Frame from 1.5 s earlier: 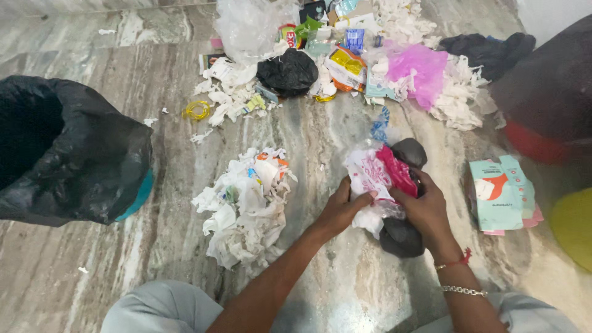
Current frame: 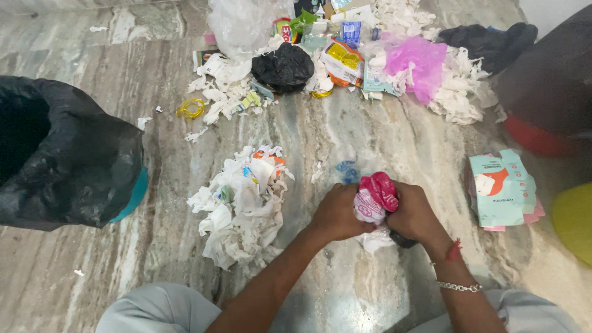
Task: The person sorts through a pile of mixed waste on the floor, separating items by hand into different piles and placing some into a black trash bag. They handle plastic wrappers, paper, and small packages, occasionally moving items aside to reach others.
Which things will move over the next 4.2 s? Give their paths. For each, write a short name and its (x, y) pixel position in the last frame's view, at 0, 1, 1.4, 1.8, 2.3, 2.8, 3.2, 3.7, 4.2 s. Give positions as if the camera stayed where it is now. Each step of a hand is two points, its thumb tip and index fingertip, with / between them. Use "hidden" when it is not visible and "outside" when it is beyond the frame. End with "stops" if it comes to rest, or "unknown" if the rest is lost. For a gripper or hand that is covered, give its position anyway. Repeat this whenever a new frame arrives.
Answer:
bundle of pink, white and black plastic bags: (376, 203) (394, 187) (376, 183) (370, 198) (374, 193) (393, 196) (354, 199) (356, 194) (384, 192)
left hand: (377, 230)/(370, 194) (397, 227)/(357, 156) (373, 207)/(364, 178) (362, 199)/(368, 190) (372, 202)/(377, 179) (370, 192)/(378, 178) (343, 178)/(342, 184) (345, 164)/(341, 174) (373, 177)/(349, 154)
right hand: (379, 216)/(375, 188) (398, 202)/(399, 197) (367, 203)/(377, 178) (362, 223)/(367, 169) (362, 212)/(377, 173) (381, 200)/(392, 192) (351, 221)/(352, 187) (350, 212)/(364, 161) (407, 200)/(410, 157)

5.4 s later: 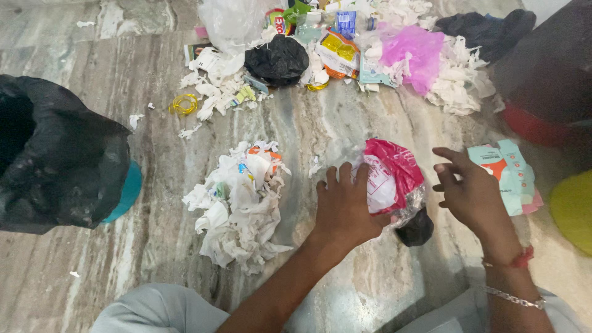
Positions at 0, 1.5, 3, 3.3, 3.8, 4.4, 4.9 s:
bundle of pink, white and black plastic bags: (390, 185) (391, 168) stops
crumpled black plastic bag: (277, 60) (277, 60) (277, 60) (277, 60) (277, 60) (296, 95) (291, 132)
left hand: (393, 221)/(363, 167) (361, 185)/(347, 145) (230, 126)/(215, 109) (230, 125)/(214, 110) (235, 131)/(219, 113) (248, 143)/(229, 120) (257, 142)/(265, 130)
right hand: (433, 172)/(432, 152) (429, 159)/(440, 161) (297, 147)/(285, 122) (302, 122)/(296, 114) (294, 104)/(287, 84) (276, 123)/(301, 66) (316, 174)/(307, 150)

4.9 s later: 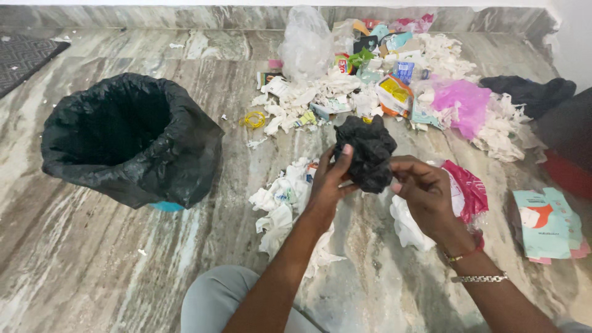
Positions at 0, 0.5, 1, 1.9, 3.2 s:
crumpled black plastic bag: (365, 153) (380, 173) (404, 188) (409, 196) (400, 218)
left hand: (347, 155)/(344, 148) (357, 175)/(358, 164) (372, 187)/(376, 161) (373, 185)/(389, 186) (388, 193)/(395, 197)
right hand: (395, 187)/(390, 167) (429, 212)/(433, 186) (427, 215)/(433, 198) (450, 194)/(460, 180) (422, 214)/(418, 194)

